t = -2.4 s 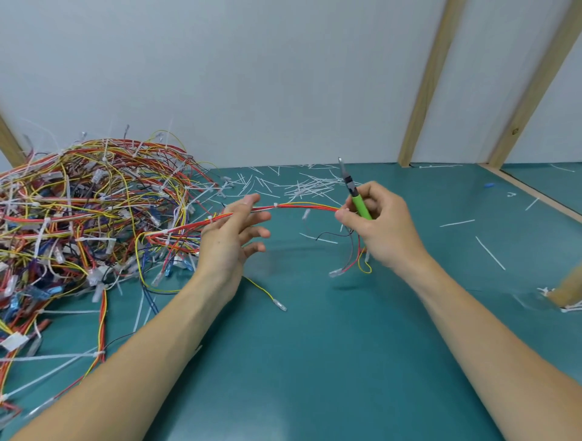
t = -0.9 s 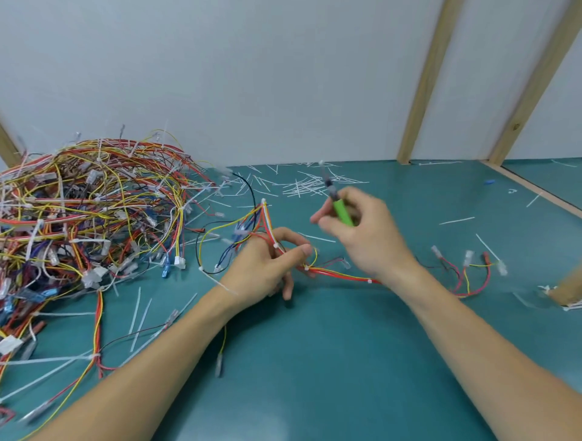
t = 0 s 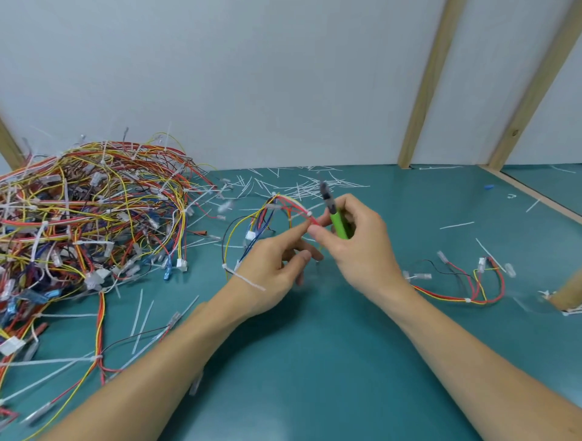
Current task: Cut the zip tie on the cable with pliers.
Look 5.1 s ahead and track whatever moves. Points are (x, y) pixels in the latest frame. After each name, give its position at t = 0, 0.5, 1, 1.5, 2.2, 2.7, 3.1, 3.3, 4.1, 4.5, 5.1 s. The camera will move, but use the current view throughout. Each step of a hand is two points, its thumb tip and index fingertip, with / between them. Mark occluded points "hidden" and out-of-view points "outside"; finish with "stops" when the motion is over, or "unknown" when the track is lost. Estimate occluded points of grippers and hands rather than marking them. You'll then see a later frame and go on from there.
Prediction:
green-handled cutting pliers: (336, 216) (370, 196) (350, 210) (338, 203) (329, 230) (329, 230) (326, 235) (326, 237) (325, 239) (347, 211) (353, 233)
red and yellow wire harness: (314, 221) (347, 203) (334, 215) (354, 294) (358, 291) (357, 290) (361, 290) stops
left hand: (302, 253)/(319, 231) (271, 235)/(254, 215) (239, 205)/(252, 212) (291, 242)/(299, 258) (280, 222)/(281, 225) (281, 221)/(279, 225) (283, 225)/(284, 227) (283, 225)/(283, 227) (283, 224)/(283, 229) (274, 216)/(277, 214) (238, 208)/(245, 208)
right hand: (310, 228)/(325, 226) (341, 207)/(357, 206) (330, 221)/(349, 221) (317, 212)/(318, 203) (311, 245)/(325, 234) (316, 242)/(326, 232) (313, 245)/(321, 238) (312, 246)/(321, 243) (318, 244)/(319, 249) (334, 213)/(341, 224) (324, 243)/(337, 243)

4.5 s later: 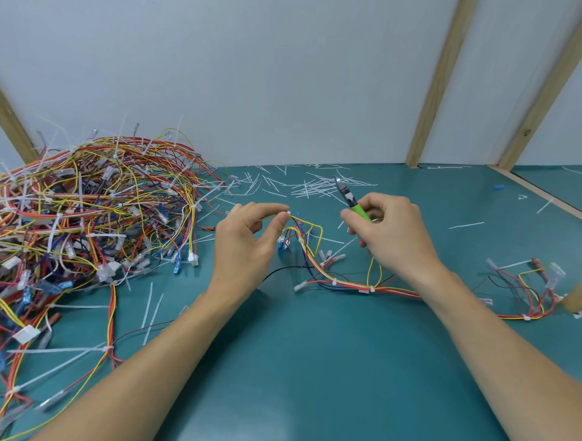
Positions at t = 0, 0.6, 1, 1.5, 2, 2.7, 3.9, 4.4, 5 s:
green-handled cutting pliers: (356, 208) (363, 230) (365, 218) (364, 203) (346, 213) (357, 197) (340, 233) (339, 236) (339, 239)
red and yellow wire harness: (370, 288) (371, 290) (371, 280) (361, 266) (335, 262) (356, 274) stops
left hand: (284, 212)/(287, 210) (248, 204)/(255, 205) (242, 190)/(253, 228) (317, 224)/(309, 223) (291, 234)/(295, 217) (296, 225)/(299, 241) (291, 225)/(291, 231) (293, 227)/(288, 225) (292, 228)/(287, 225)
right hand: (343, 210)/(351, 221) (333, 241)/(345, 241) (337, 227)/(349, 221) (337, 209)/(350, 206) (318, 219)/(331, 217) (338, 193)/(346, 205) (324, 243)/(335, 227) (326, 242)/(337, 232) (332, 243)/(338, 240)

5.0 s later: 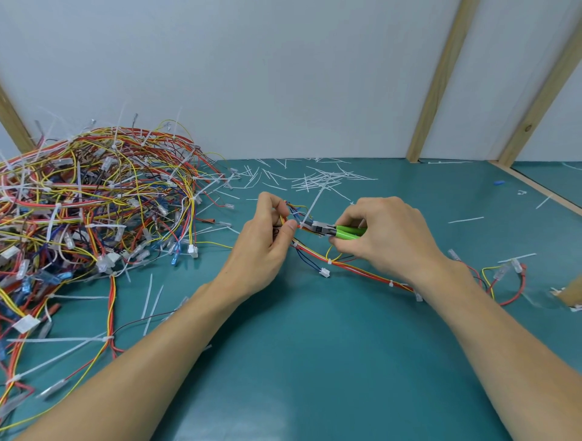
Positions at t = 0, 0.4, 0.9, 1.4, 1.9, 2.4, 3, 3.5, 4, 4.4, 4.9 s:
green-handled cutting pliers: (340, 232) (347, 216) (354, 209) (341, 221) (342, 219) (379, 185) (312, 271) (319, 281) stops
red and yellow wire harness: (355, 270) (355, 270) (357, 266) (352, 271) (346, 272) (362, 251) (315, 224) (317, 219) (343, 201) (339, 202) (336, 199)
left hand: (293, 220)/(288, 217) (291, 220)/(286, 217) (287, 214)/(285, 210) (288, 216)/(289, 209) (303, 219)/(295, 196) (300, 218)/(310, 199) (232, 194)/(242, 182) (309, 220)/(299, 199) (257, 211)/(265, 187) (284, 202)/(296, 216) (267, 205)/(282, 210)
right hand: (333, 236)/(338, 233) (333, 219)/(344, 220) (341, 217)/(347, 218) (320, 229)/(329, 227) (315, 213)/(323, 218) (363, 175)/(365, 185) (297, 283)/(304, 266) (313, 221)/(319, 213) (340, 201)/(323, 200) (332, 201)/(327, 205) (333, 197)/(339, 215)

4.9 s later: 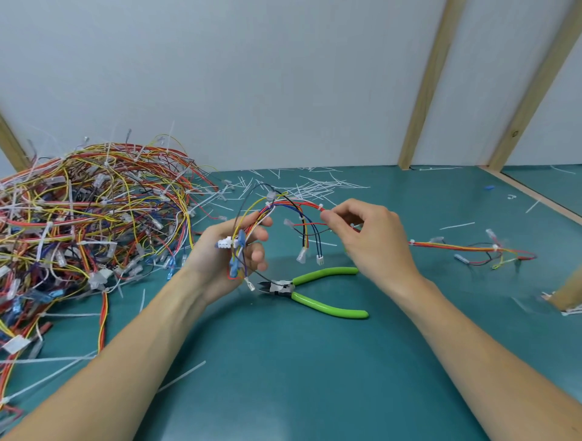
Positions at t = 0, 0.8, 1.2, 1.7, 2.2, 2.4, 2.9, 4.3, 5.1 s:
red and yellow wire harness: (326, 210) (342, 210) (335, 205) (357, 201) (355, 209) (350, 217) (360, 200) (296, 224) (232, 205)
left hand: (258, 217)/(272, 222) (263, 218)/(276, 225) (245, 230)/(269, 207) (253, 201)/(264, 198) (315, 251)/(321, 236) (328, 260)/(334, 249) (270, 207)/(277, 211) (271, 229)/(285, 206) (215, 203)/(232, 212)
right hand: (323, 208)/(330, 225) (340, 211)/(331, 208) (340, 208)/(331, 198) (359, 202)/(348, 194) (350, 208)/(342, 201) (337, 211)/(331, 206) (353, 199)/(351, 199) (309, 234)/(315, 237) (335, 217)/(332, 212)

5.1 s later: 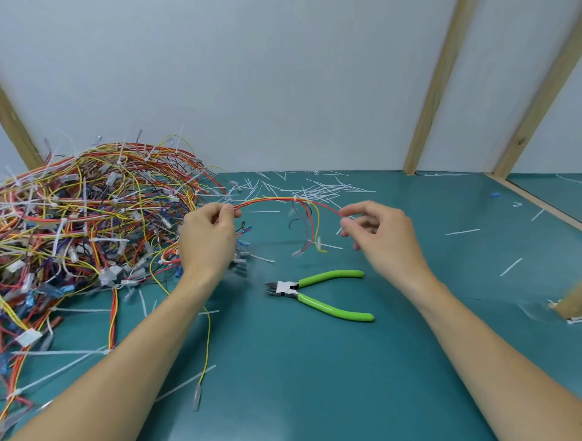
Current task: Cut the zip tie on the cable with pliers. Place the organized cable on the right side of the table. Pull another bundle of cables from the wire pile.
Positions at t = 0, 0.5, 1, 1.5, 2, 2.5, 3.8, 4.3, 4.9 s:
red and yellow wire harness: (241, 206) (239, 208) (301, 228) (311, 265) (309, 239) (364, 243) (411, 224) stops
left hand: (225, 203)/(240, 213) (225, 205)/(240, 216) (304, 225)/(310, 229) (342, 314)/(367, 327) (338, 327)/(371, 333) (282, 237)/(283, 238) (268, 236)/(264, 241) (199, 212)/(187, 224) (189, 194)/(188, 210)
right hand: (343, 220)/(339, 215) (366, 210)/(357, 214) (347, 189)/(325, 201) (308, 250)/(309, 266) (303, 240)/(303, 247) (377, 189)/(381, 176) (291, 213)/(297, 204) (300, 216)/(301, 222) (206, 201)/(209, 213)

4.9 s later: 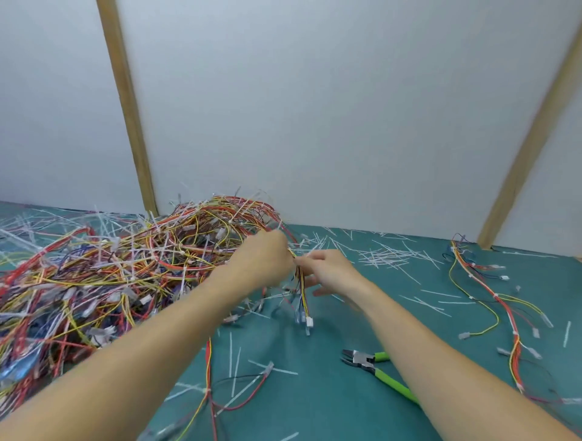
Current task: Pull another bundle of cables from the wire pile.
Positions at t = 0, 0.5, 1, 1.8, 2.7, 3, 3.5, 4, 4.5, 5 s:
red wire harness with yellow and black leads: hidden (197, 216) (239, 177) (270, 219) (242, 250) (216, 245) (292, 136) (412, 220) (490, 166) (459, 184)
left hand: (283, 253)/(279, 267) (195, 219)/(180, 219) (248, 180)/(240, 171) (219, 209)/(201, 220) (241, 253)/(242, 245) (172, 259)/(178, 250) (211, 118)/(214, 119) (266, 282)/(257, 256) (233, 246)/(235, 238) (329, 247)/(328, 247)
right hand: (293, 259)/(293, 269) (312, 257)/(312, 241) (268, 236)/(286, 192) (313, 231)/(314, 238) (233, 254)/(233, 237) (235, 235)/(236, 248) (286, 168)/(275, 171) (428, 224)/(423, 234) (534, 179)/(521, 177) (480, 188)/(467, 188)

